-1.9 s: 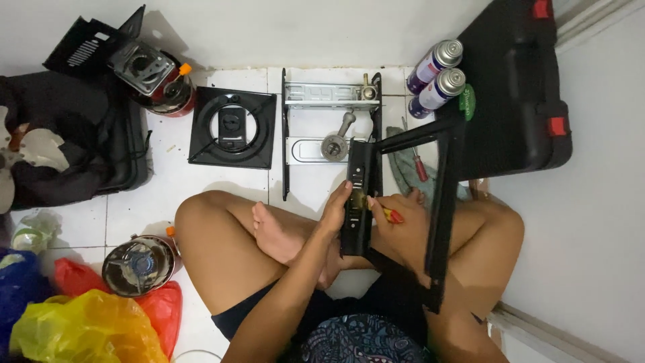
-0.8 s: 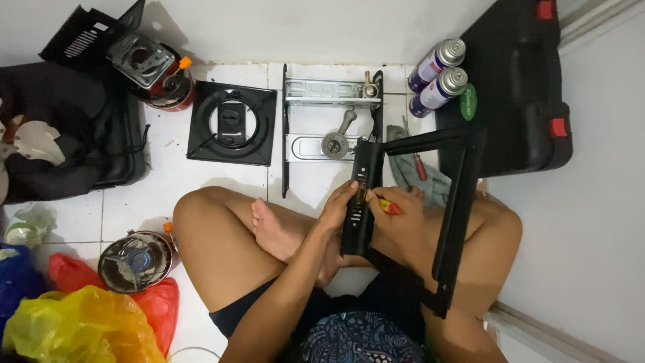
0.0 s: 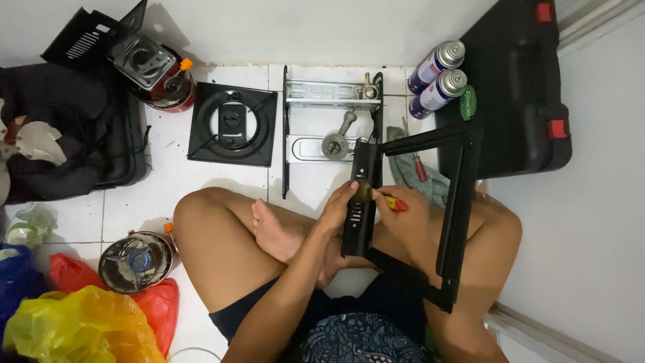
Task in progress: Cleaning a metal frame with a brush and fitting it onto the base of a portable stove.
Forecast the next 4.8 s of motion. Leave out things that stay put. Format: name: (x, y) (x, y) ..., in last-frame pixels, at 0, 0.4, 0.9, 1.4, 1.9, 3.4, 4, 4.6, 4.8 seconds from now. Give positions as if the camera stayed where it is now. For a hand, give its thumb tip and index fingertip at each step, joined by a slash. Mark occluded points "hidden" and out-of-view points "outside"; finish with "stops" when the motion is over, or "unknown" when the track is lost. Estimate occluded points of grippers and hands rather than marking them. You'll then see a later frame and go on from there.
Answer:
black square metal stove frame: (408, 209) (404, 210) (409, 222) (404, 210) (409, 229) (399, 221) (400, 216) (391, 209) (374, 207)
yellow brush with red tip: (387, 201) (384, 203) (387, 205) (379, 224) (390, 180) (378, 198) (371, 231) (379, 221) (375, 216)
right hand: (375, 196)/(374, 194) (373, 206)/(373, 201) (374, 207)/(374, 204) (372, 229)/(364, 221) (381, 187)/(378, 172) (371, 197)/(369, 193) (367, 236)/(363, 232) (370, 229)/(360, 221) (366, 225)/(362, 215)

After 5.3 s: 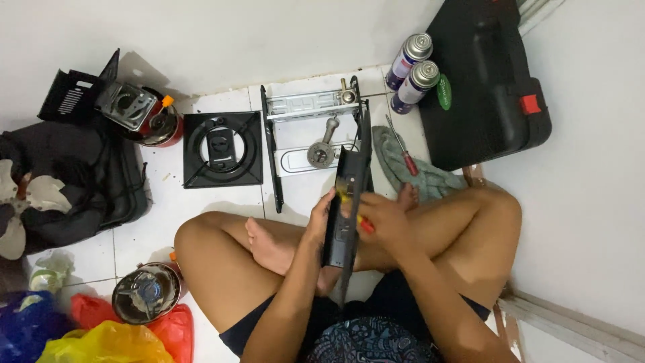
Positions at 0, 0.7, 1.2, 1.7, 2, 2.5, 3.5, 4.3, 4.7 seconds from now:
black square metal stove frame: (350, 208) (405, 216) (411, 219) (411, 226) (400, 214) (390, 216) (387, 222) (382, 224) (378, 218)
yellow brush with red tip: (356, 215) (368, 180) (365, 233) (373, 185) (362, 237) (364, 217) (376, 177) (361, 194) (356, 203)
left hand: (329, 191)/(345, 197) (351, 188)/(347, 182) (350, 191)/(348, 184) (350, 191)/(350, 186) (344, 185)/(347, 181) (344, 185)/(346, 184) (342, 189)/(353, 188) (337, 190)/(348, 188) (337, 188)/(346, 198)
right hand: (350, 223)/(350, 215) (365, 186)/(360, 176) (366, 239)/(361, 232) (365, 188)/(361, 184) (356, 246)/(347, 240) (360, 229)/(348, 221) (365, 179)/(357, 171) (352, 195)/(351, 189) (350, 207)/(341, 197)

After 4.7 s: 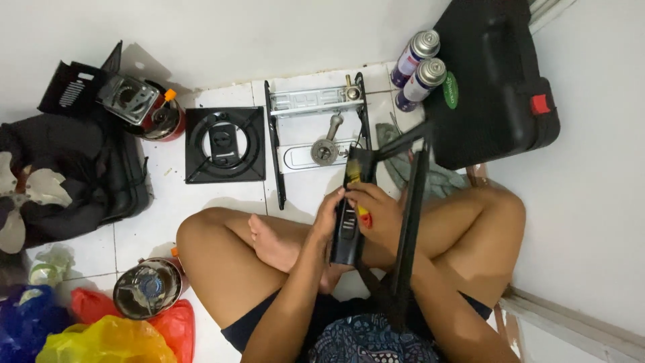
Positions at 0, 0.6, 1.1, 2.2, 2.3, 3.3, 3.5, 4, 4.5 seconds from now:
black square metal stove frame: (382, 217) (390, 211) (361, 171) (314, 225) (323, 220) (332, 157) (325, 156) (325, 154) (321, 158)
yellow brush with red tip: (360, 202) (353, 236) (427, 183) (406, 159) stops
left hand: (341, 187)/(350, 196) (340, 182)/(351, 179) (317, 176)/(331, 177) (342, 208)/(374, 220) (354, 212)/(382, 223) (282, 168)/(283, 168) (284, 163)/(281, 163) (289, 173)/(267, 161) (283, 175)/(265, 166)
right hand: (354, 206)/(345, 195) (347, 240)/(343, 235) (415, 182)/(419, 176) (397, 181)/(393, 159) (395, 186)/(388, 169) (377, 178)/(388, 195) (370, 182)/(387, 200) (371, 184)/(386, 197) (367, 190)/(380, 179)

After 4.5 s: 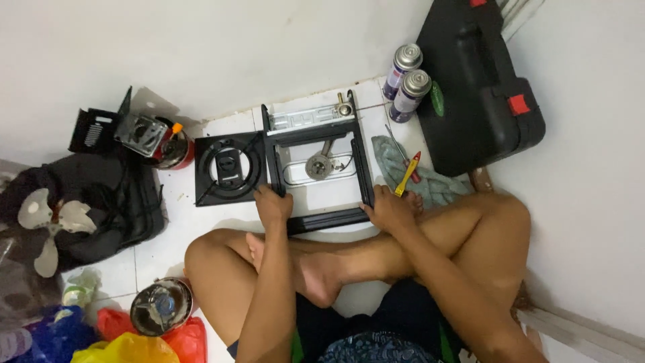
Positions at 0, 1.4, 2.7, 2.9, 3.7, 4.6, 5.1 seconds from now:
black square metal stove frame: (319, 176) (321, 172) (318, 156) (317, 158) (313, 161) (323, 159) (323, 163)
left hand: (286, 195)/(270, 188) (274, 176)/(272, 195) (285, 192)/(275, 192) (283, 197)/(273, 196) (273, 201)/(266, 200) (290, 201)/(282, 205) (286, 192)/(278, 194)
right hand: (364, 204)/(377, 193) (361, 191)/(375, 194) (367, 186)/(377, 176) (364, 181)/(371, 185) (363, 184)/(364, 181) (363, 165)/(366, 179) (369, 171)/(378, 178)

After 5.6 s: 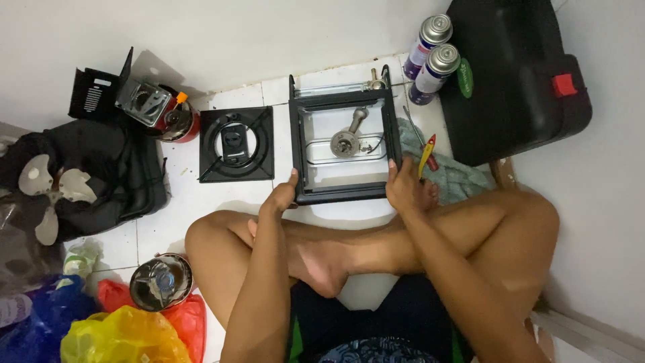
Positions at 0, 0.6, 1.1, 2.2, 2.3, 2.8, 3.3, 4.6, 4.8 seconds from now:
black square metal stove frame: (346, 147) (340, 138) (339, 140) (342, 142) (342, 140) (317, 144) (318, 138) (329, 139) (332, 138)
portable stove base with burner: (344, 131) (340, 123) (338, 125) (341, 127) (341, 124) (323, 131) (324, 126) (333, 127) (335, 126)
left hand: (296, 166)/(294, 186) (297, 176)/(284, 175) (285, 164)/(290, 178) (298, 181)/(285, 179) (298, 177)/(284, 176) (325, 175)/(303, 188) (333, 171)/(315, 184) (278, 162)/(274, 179) (281, 160)/(272, 177)
right hand: (392, 162)/(403, 163) (400, 158)/(396, 165) (385, 175)/(397, 183) (396, 161)/(396, 182) (393, 161)/(391, 179) (362, 169)/(359, 180) (367, 156)/(356, 169) (362, 164)/(364, 176) (363, 165)/(365, 176)

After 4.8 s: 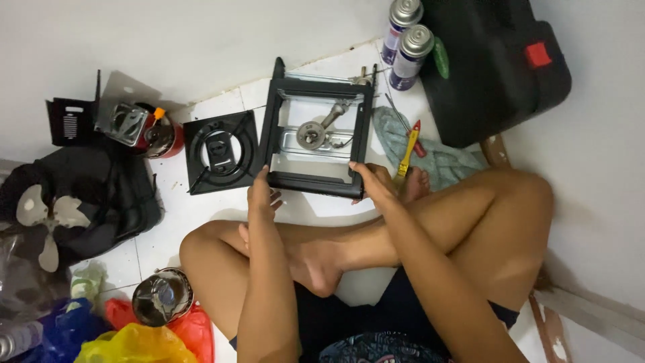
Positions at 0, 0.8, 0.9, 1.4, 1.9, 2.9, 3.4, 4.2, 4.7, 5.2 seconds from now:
black square metal stove frame: (315, 137) (324, 137) (326, 136) (333, 138) (339, 134) (324, 141) (332, 138) (332, 139) (337, 138) (345, 146)
portable stove base with burner: (317, 125) (325, 125) (325, 124) (333, 128) (338, 127) (325, 133) (332, 131) (334, 132) (340, 130) (343, 130)
left hand: (266, 164)/(262, 181) (255, 170)/(267, 173) (262, 171)/(270, 176) (276, 162)/(288, 174) (286, 158)/(292, 170) (282, 152)/(296, 161) (282, 150)/(298, 161) (283, 150)/(299, 158) (289, 154)/(301, 161) (317, 174)/(297, 160)
right hand: (348, 162)/(353, 173) (364, 158)/(371, 167) (369, 160)/(376, 168) (323, 200)/(330, 169) (325, 196)/(329, 174) (307, 196)/(312, 174) (318, 191)/(313, 178) (311, 203)/(319, 192) (318, 185)/(328, 176) (369, 158)/(398, 127)

